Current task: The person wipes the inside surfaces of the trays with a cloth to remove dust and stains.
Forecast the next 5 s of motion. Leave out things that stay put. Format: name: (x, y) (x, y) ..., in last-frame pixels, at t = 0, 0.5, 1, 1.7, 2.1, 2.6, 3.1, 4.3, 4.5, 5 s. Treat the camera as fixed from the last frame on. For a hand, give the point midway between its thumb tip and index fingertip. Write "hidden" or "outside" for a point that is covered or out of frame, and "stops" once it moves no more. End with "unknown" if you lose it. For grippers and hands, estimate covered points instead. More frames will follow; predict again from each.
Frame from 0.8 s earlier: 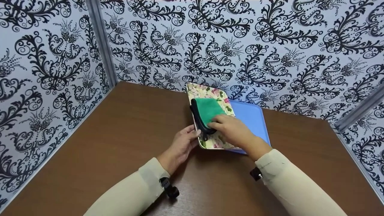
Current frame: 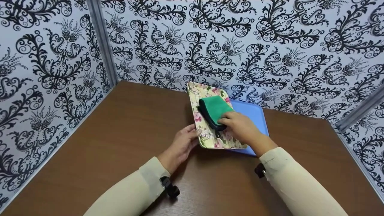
floral patterned tray: (216, 117) (216, 117) (215, 116) (212, 116) (211, 116) (210, 115) (210, 115) stops
green and black folded cloth: (215, 112) (222, 111) (224, 109) (218, 112) (212, 114) (208, 116) (211, 118) (219, 119) (215, 120) (209, 122)
right hand: (223, 128) (229, 124) (228, 124) (220, 127) (216, 129) (210, 136) (215, 139) (224, 134) (219, 136) (212, 139)

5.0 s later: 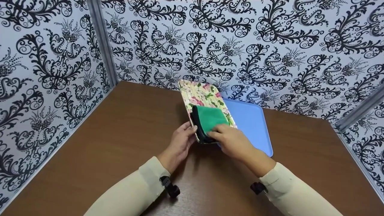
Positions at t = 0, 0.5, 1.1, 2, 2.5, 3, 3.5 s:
floral patterned tray: (208, 113) (208, 113) (205, 112) (192, 115) (196, 118) (192, 116) (190, 117)
green and black folded cloth: (209, 122) (211, 124) (223, 122) (238, 124) (258, 124) (275, 124) (288, 128)
left hand: (198, 126) (198, 126) (195, 125) (175, 124) (174, 122) (170, 122) (167, 123)
right hand: (212, 139) (217, 141) (230, 136) (252, 124) (272, 123) (292, 121) (303, 126)

